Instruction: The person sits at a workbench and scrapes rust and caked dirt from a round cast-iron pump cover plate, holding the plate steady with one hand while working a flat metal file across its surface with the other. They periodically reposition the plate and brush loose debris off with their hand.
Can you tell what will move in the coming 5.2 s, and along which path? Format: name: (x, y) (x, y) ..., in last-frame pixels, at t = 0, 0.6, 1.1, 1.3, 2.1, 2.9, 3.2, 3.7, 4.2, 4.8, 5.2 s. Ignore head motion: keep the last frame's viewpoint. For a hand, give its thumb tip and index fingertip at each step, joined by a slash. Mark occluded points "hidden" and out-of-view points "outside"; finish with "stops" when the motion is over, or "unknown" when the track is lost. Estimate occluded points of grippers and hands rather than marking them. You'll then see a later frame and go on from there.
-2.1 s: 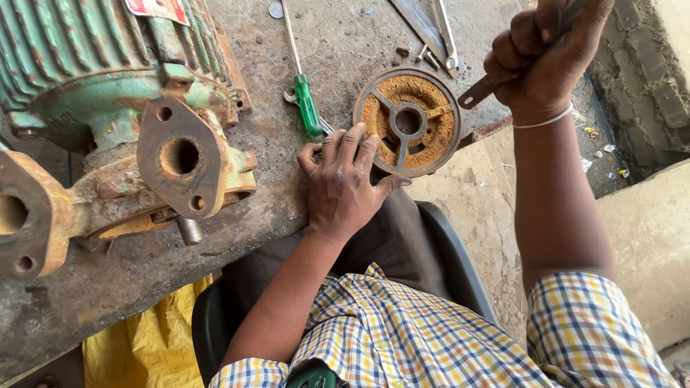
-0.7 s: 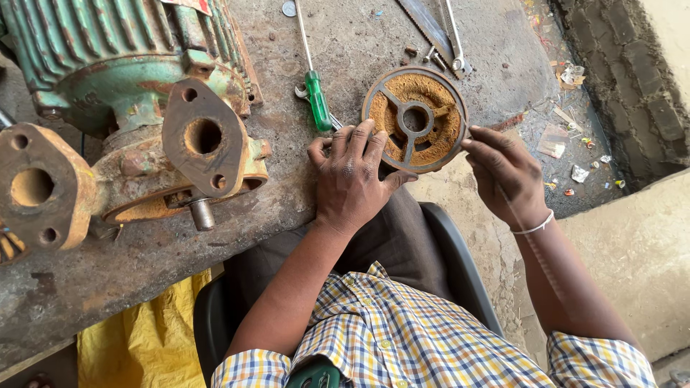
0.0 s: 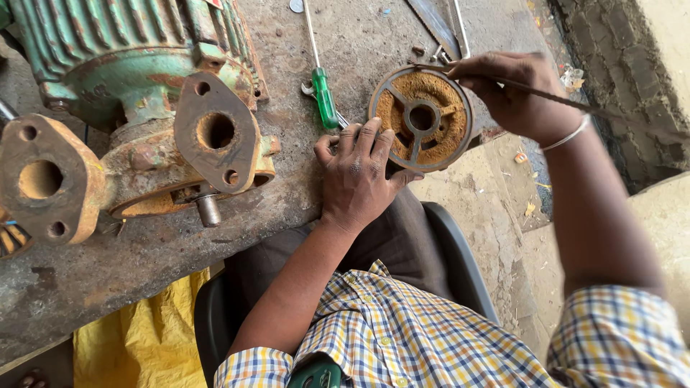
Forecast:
long flat metal file blade: (544, 95) (580, 65) (487, 138) (484, 64) (439, 238) (434, 235) (448, 228) (464, 198) (529, 197) (510, 145) (469, 145)
right hand: (465, 82)/(459, 75) (498, 68)/(499, 73) (452, 116)/(463, 113) (455, 89)/(462, 102) (442, 180)/(437, 162) (441, 182)/(435, 160) (446, 174)/(435, 155) (455, 170)/(439, 151) (479, 139)/(461, 135) (461, 108)/(444, 107) (456, 131)/(455, 124)

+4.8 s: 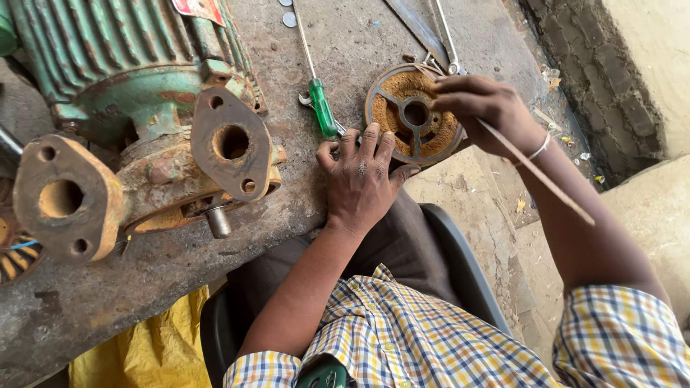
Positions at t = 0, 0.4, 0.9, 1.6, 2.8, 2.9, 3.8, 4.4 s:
round rusty cast-iron pump cover plate: (415, 113) (414, 112) (418, 115) (415, 111) (400, 96) (401, 95) (397, 93) (401, 98)
long flat metal file blade: (503, 141) (464, 143) (570, 44) (576, 38) (527, 166) (527, 164) (487, 168) (514, 173)
left hand: (414, 169)/(384, 131) (414, 166)/(385, 129) (413, 169)/(388, 129) (434, 170)/(417, 134) (387, 157)/(341, 83) (387, 154)/(342, 82) (389, 149)/(339, 86) (378, 151)/(350, 95)
right hand: (453, 108)/(438, 108) (451, 131)/(449, 124) (491, 89)/(502, 76) (513, 74)/(518, 72) (426, 148)/(405, 127) (424, 152)/(403, 129) (399, 140)/(380, 104) (419, 153)/(395, 119)

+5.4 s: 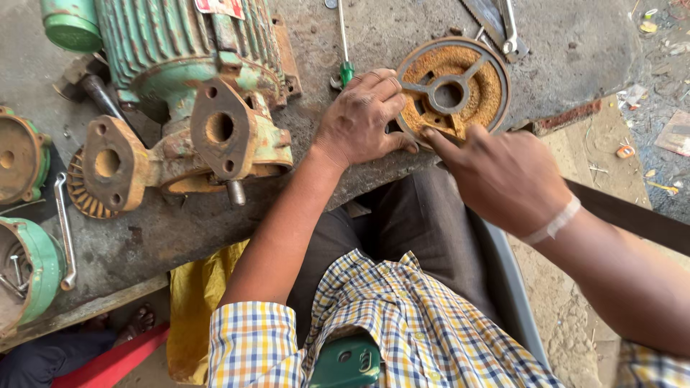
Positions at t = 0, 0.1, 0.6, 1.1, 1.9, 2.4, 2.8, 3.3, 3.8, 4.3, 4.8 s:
round rusty cast-iron pump cover plate: (451, 94) (450, 94) (449, 94) (448, 94) (453, 117) (452, 120) (453, 114) (450, 107) (453, 108) (462, 113) (463, 112)
long flat metal file blade: (569, 190) (549, 178) (574, 191) (579, 187) (566, 183) (603, 204) (573, 216) (531, 189) (570, 219) (564, 229) (552, 215)
left hand: (415, 143)/(404, 98) (418, 151)/(404, 100) (426, 156)/(408, 90) (401, 135)/(411, 65) (432, 67)/(421, 59) (429, 66)/(418, 62) (430, 62)/(419, 57) (412, 64)/(404, 55) (411, 67)/(404, 63) (411, 75)/(415, 65) (425, 63)/(431, 59)
right hand: (448, 157)/(423, 122) (446, 150)/(419, 117) (449, 155)/(420, 124) (467, 169)/(431, 136) (462, 176)/(426, 144) (474, 180)/(437, 159) (456, 177)/(426, 144) (438, 152)/(409, 123) (442, 164)/(428, 143) (446, 176)/(435, 156) (435, 165)/(427, 148)

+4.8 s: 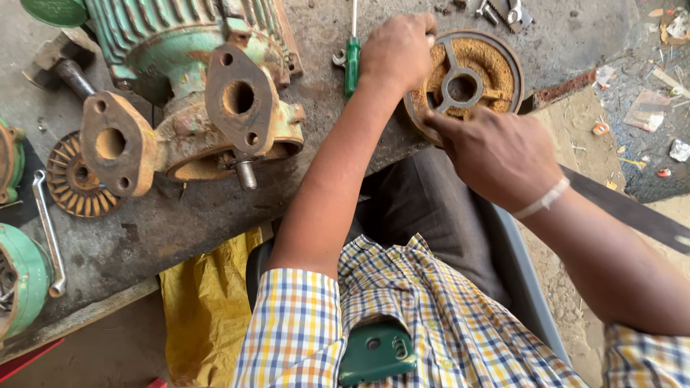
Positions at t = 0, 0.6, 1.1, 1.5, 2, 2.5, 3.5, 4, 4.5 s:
long flat metal file blade: (567, 179) (560, 174) (541, 166) (539, 170) (535, 172) (551, 171) (534, 168) (536, 166) (555, 191)
left hand: (425, 37)/(429, 33) (407, 40)/(411, 33) (454, 279)/(465, 273) (446, 344)/(455, 338) (457, 304)/(467, 291) (432, 33)/(421, 17) (409, 44)/(398, 45) (405, 44)/(397, 39) (444, 51)/(453, 22)
right hand: (447, 138)/(435, 122) (445, 134)/(425, 110) (451, 136)/(420, 104) (443, 139)/(418, 104) (437, 129)/(416, 102) (443, 130)/(420, 110) (433, 126)/(411, 99) (437, 127)/(421, 111) (441, 138)/(417, 107)

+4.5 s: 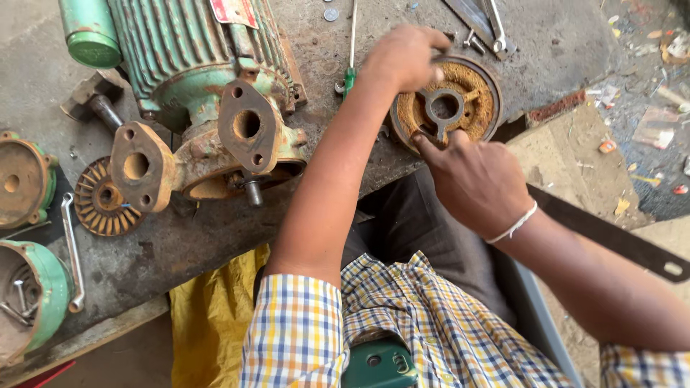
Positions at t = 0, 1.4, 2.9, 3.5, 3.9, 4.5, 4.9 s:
round rusty cast-iron pump cover plate: (445, 106) (461, 115) (443, 106) (441, 107) (443, 104) (443, 104) (449, 102)
long flat metal file blade: (548, 204) (560, 206) (546, 177) (554, 181) (525, 173) (523, 173) (556, 189)
left hand: (437, 76)/(445, 50) (421, 88)/(426, 81) (438, 100)/(436, 59) (438, 99)/(439, 52) (440, 96)/(443, 50) (440, 100)/(439, 55) (447, 91)/(444, 40)
right hand: (436, 156)/(412, 127) (447, 165)/(421, 140) (429, 155)/(407, 132) (431, 155)/(412, 140) (426, 142)/(401, 125) (423, 140)/(406, 124) (435, 152)/(410, 130)

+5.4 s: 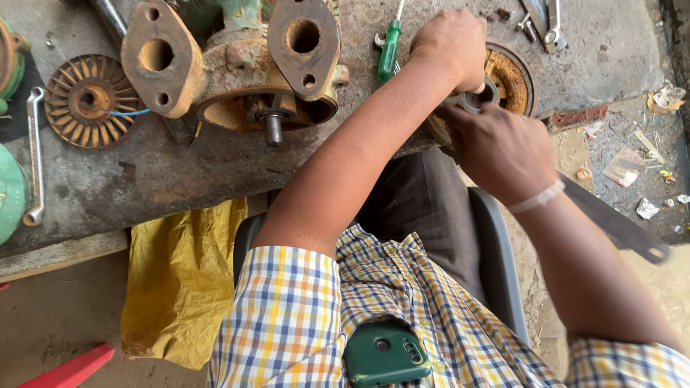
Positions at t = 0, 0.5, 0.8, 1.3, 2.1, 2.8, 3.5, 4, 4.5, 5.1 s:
long flat metal file blade: (563, 185) (569, 194) (570, 206) (578, 200) (579, 200) (555, 179) (591, 207) (569, 203) (556, 183) (563, 185)
left hand: (466, 77)/(452, 50) (479, 103)/(503, 34) (474, 83)/(487, 30) (465, 72)/(480, 19) (451, 63)/(471, 22) (458, 68)/(469, 17) (465, 68)/(468, 55) (463, 71)/(469, 58) (466, 64)/(458, 52) (465, 78)/(446, 51)
right hand: (455, 129)/(440, 112) (453, 127)/(441, 116) (462, 148)/(449, 131) (449, 141)/(438, 116) (449, 141)/(439, 118) (458, 125)/(451, 119) (459, 147)/(446, 125) (457, 140)/(449, 123) (457, 124)/(459, 124) (448, 132)/(438, 111)

